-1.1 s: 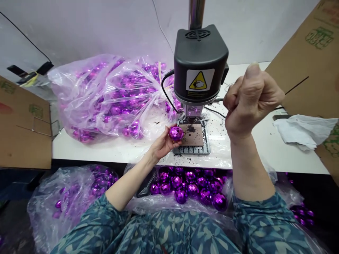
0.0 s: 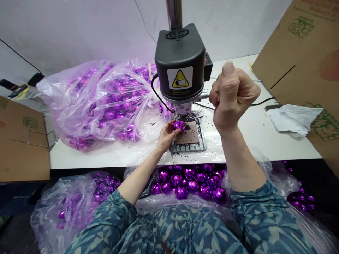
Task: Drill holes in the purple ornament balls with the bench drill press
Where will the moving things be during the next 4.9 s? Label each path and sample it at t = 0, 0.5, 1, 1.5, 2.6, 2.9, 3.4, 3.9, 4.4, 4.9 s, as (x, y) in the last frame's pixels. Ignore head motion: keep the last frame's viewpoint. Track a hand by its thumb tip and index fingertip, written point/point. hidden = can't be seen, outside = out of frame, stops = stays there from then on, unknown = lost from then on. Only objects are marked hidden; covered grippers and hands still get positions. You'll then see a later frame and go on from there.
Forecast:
purple faceted ornament ball: hidden hidden hidden hidden hidden hidden (162, 108) (160, 110) (152, 118) (182, 140)
drill press lever with red knob: (207, 96) (208, 95) (207, 98) (207, 101) (206, 100) (205, 99) (202, 93) (203, 92) (201, 92) (208, 102)
left hand: (181, 129)/(176, 121) (189, 136)/(183, 125) (190, 135)/(183, 125) (190, 134)/(183, 125) (214, 184)/(219, 173) (215, 183)/(223, 174) (153, 118)/(159, 115) (162, 115)/(161, 106) (158, 118)/(151, 115) (184, 142)/(177, 137)
right hand: (227, 63)/(221, 100) (226, 68)/(223, 101) (223, 85)/(221, 111) (218, 105)/(220, 123) (224, 57)/(217, 82) (221, 58)/(217, 85) (227, 47)/(217, 89) (229, 49)/(217, 92) (227, 51)/(219, 95) (238, 70)/(216, 91)

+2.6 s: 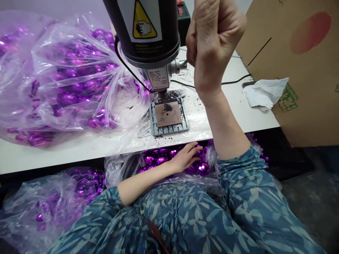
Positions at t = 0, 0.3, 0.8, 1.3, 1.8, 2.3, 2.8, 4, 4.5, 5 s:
purple faceted ornament ball: hidden hidden (139, 86) (138, 89) (128, 97) (165, 120) (161, 107) (168, 111) stops
drill press lever with red knob: (186, 63) (184, 59) (178, 47) (179, 45) (176, 44) (186, 59) (187, 57) hidden (184, 54) (185, 62)
left hand: (199, 159)/(203, 149) (200, 158)/(206, 149) (130, 99)/(138, 95) (141, 96)/(138, 83) (135, 98)/(125, 94) (167, 122)/(160, 117) (161, 105)/(157, 103) (172, 115)/(165, 105) stops
right hand: outside/(197, 31) outside/(197, 34) outside/(197, 42) outside/(198, 47) outside/(200, 50) outside/(197, 46) outside/(200, 48) unknown

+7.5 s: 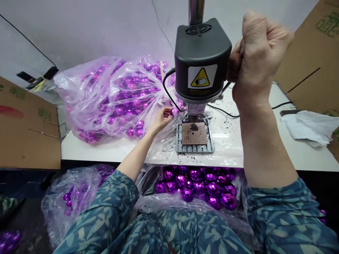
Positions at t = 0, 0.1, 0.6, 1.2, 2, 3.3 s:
purple faceted ornament ball: (169, 113) (167, 116) (167, 113) (185, 128) (195, 130) (194, 130)
drill press lever with red knob: (226, 86) (226, 86) (227, 86) (226, 88) (227, 89) (224, 105)
left hand: (172, 118)/(171, 112) (172, 120)/(171, 112) (166, 108)/(168, 109) (187, 129)/(182, 125) (198, 136)/(192, 126) (198, 137)/(192, 126)
right hand: (246, 10)/(242, 55) (245, 8)/(242, 55) (251, 9)/(243, 55) (252, 11)/(245, 52) (250, 12)/(245, 57) (235, 117)/(234, 130)

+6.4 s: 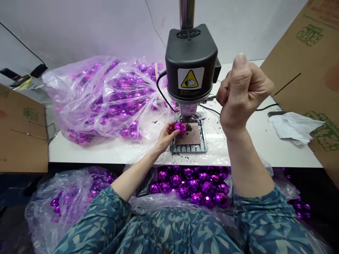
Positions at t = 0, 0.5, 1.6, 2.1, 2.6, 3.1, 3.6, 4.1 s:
purple faceted ornament ball: (180, 128) (187, 130) (188, 131) (184, 137) hidden hidden hidden hidden
drill press lever with red knob: (213, 97) (215, 98) (212, 105) (214, 96) (213, 95) (211, 96) hidden hidden
open clear plastic bag of purple balls: (185, 192) (185, 192) (185, 192) (185, 192) (185, 192) (185, 192) (183, 192) (180, 218)
left hand: (180, 129)/(177, 123) (189, 135)/(183, 125) (191, 137)/(185, 126) (188, 144)/(184, 134) (188, 209)/(198, 190) (173, 147)/(175, 140) (181, 220)/(177, 214) outside
right hand: (249, 51)/(229, 94) (247, 56)/(229, 96) (222, 117)/(223, 131) (224, 26)/(222, 70) (242, 38)/(233, 74) (249, 44)/(238, 72) unknown

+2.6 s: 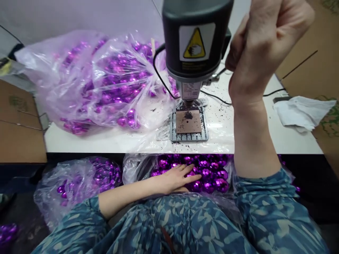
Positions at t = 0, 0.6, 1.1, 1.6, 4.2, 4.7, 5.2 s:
drill press lever with red knob: (222, 72) (221, 72) hidden hidden (262, 9) stops
open clear plastic bag of purple balls: (185, 179) (185, 179) (184, 178) (183, 201) (165, 202) (169, 197) (166, 190)
left hand: (189, 193)/(199, 176) (174, 134)/(176, 128) (183, 204)/(178, 198) outside outside outside (102, 249)/(122, 218)
right hand: outside/(252, 38) outside/(260, 33) unknown

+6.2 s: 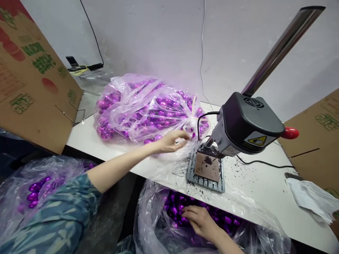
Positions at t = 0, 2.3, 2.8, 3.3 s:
tied pinkish plastic bag of purple balls: (147, 109) (148, 119) stops
left hand: (182, 139)/(185, 137) (168, 155)/(171, 155) (170, 144)/(172, 144) (154, 148)/(154, 145)
right hand: (188, 219)/(181, 217) (171, 131)/(178, 129) (176, 119)/(182, 116) (176, 117)/(183, 114)

